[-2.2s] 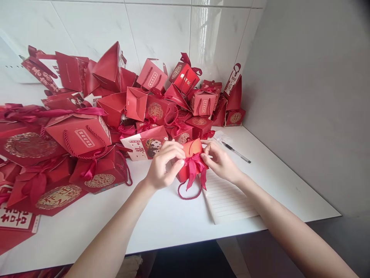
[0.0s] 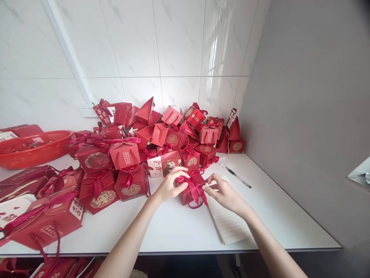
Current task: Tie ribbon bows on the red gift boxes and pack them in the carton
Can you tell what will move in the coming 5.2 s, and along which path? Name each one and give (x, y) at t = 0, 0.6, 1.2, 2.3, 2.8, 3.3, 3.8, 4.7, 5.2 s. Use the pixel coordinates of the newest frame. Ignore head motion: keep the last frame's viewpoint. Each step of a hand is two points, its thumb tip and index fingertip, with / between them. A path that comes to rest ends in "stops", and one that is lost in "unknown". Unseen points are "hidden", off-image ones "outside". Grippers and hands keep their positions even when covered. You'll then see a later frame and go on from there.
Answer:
red gift box with ribbon and cord handle: (191, 188) (186, 198) (189, 198) (170, 228) (176, 221) (177, 221) (178, 222) stops
left hand: (186, 184)/(189, 180) (179, 183)/(184, 183) (182, 203)/(192, 194) (180, 139)/(176, 144) (159, 162)/(158, 169) (177, 202)/(178, 205) (177, 196)/(175, 202) (176, 201)/(178, 203) (176, 203)/(176, 205)
right hand: (202, 185)/(208, 187) (192, 209)/(180, 209) (193, 204)/(202, 212) (192, 141)/(184, 145) (189, 187)/(192, 191) (186, 198)/(184, 202) (182, 199)/(183, 204) (185, 203)/(184, 205) (186, 204)/(184, 207)

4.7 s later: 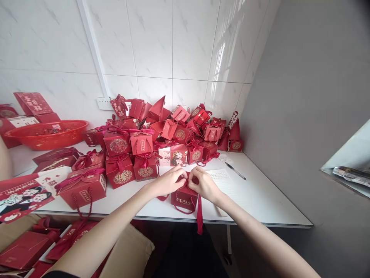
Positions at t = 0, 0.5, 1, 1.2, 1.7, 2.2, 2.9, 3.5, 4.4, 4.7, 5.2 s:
left hand: (184, 180)/(185, 182) (184, 181)/(183, 183) (183, 182)/(183, 184) (182, 181)/(183, 183) (183, 180)/(183, 183) (181, 182)/(182, 184) (183, 183)/(183, 184) (183, 184)/(183, 185) (187, 184)/(183, 185) (188, 186)/(182, 188) (186, 190)/(180, 189)

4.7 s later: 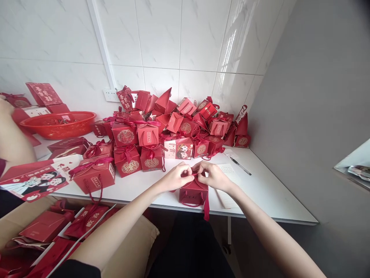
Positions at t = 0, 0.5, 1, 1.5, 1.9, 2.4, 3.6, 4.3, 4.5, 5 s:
left hand: (194, 178)/(189, 179) (192, 182)/(186, 181) (193, 174)/(185, 179) (192, 170)/(189, 175) (189, 170)/(186, 175) (192, 174)/(185, 176) (168, 164)/(167, 167) (148, 152)/(144, 158) (158, 156)/(150, 163) (165, 160)/(160, 166)
right hand: (201, 178)/(201, 178) (196, 178)/(198, 178) (195, 173)/(197, 174) (193, 176)/(191, 175) (196, 175)/(195, 176) (196, 179)/(200, 179) (223, 152)/(223, 162) (249, 155)/(239, 160) (263, 174)/(260, 173) (282, 185)/(286, 196)

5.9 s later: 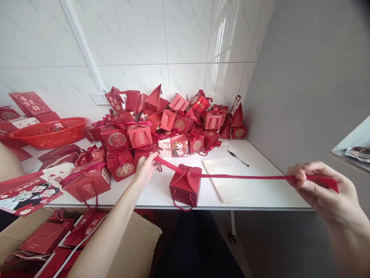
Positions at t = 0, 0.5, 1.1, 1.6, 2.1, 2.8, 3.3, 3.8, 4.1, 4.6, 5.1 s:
left hand: (159, 153)/(156, 156) (165, 125)/(161, 134) (179, 121)/(181, 118) (184, 118)/(187, 120) (189, 111)/(183, 118) (186, 117)/(186, 120) (190, 122)/(190, 126) (176, 121)/(175, 126) (154, 142)/(154, 145) (143, 170)/(141, 172) (154, 175)/(149, 167)
right hand: (294, 180)/(303, 173) (221, 124)/(221, 128) (180, 117)/(187, 107) (178, 125)/(184, 113) (188, 104)/(191, 114) (204, 125)/(196, 128) (191, 137)/(187, 126) (192, 128)/(195, 126) (216, 141)/(219, 137) (236, 163)/(240, 158) (217, 167)/(219, 167)

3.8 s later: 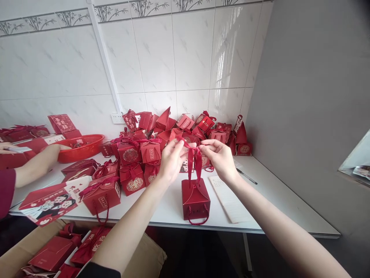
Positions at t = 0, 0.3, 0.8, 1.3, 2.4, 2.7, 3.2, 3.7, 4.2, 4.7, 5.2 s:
left hand: (185, 141)/(184, 144) (165, 158)/(165, 160) (153, 184)/(151, 186) (163, 190)/(158, 181) (180, 194)/(171, 201) (180, 196)/(171, 202) (180, 191)/(173, 197) (182, 192)/(184, 191) (186, 183)/(187, 188) (183, 187)/(186, 191) (191, 181)/(193, 187)
right hand: (199, 146)/(202, 144) (221, 157)/(223, 154) (243, 180)/(246, 174) (223, 183)/(226, 183) (210, 191)/(218, 197) (211, 192)/(220, 197) (210, 182)/(212, 189) (193, 181)/(193, 188) (195, 185)/(188, 188) (193, 185)/(193, 183) (194, 183)/(192, 186)

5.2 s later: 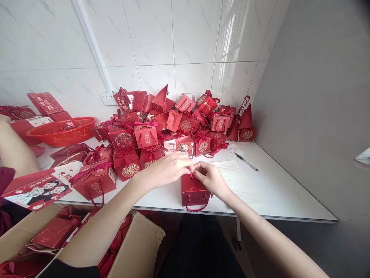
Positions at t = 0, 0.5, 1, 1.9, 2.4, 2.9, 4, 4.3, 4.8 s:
left hand: (189, 169)/(191, 175) (191, 165)/(192, 165) (190, 179)/(192, 177) (189, 170)/(191, 180) (188, 169)/(189, 181) (181, 173)/(182, 176) (178, 178)/(176, 184) (177, 180)/(176, 187) (184, 184)/(179, 168)
right hand: (193, 171)/(190, 173) (192, 174)/(197, 171) (194, 173)/(197, 173) (199, 175)/(198, 176) (199, 174)/(197, 177) (211, 176)/(208, 181) (203, 180)/(208, 186) (205, 182)/(210, 187) (214, 174)/(212, 177)

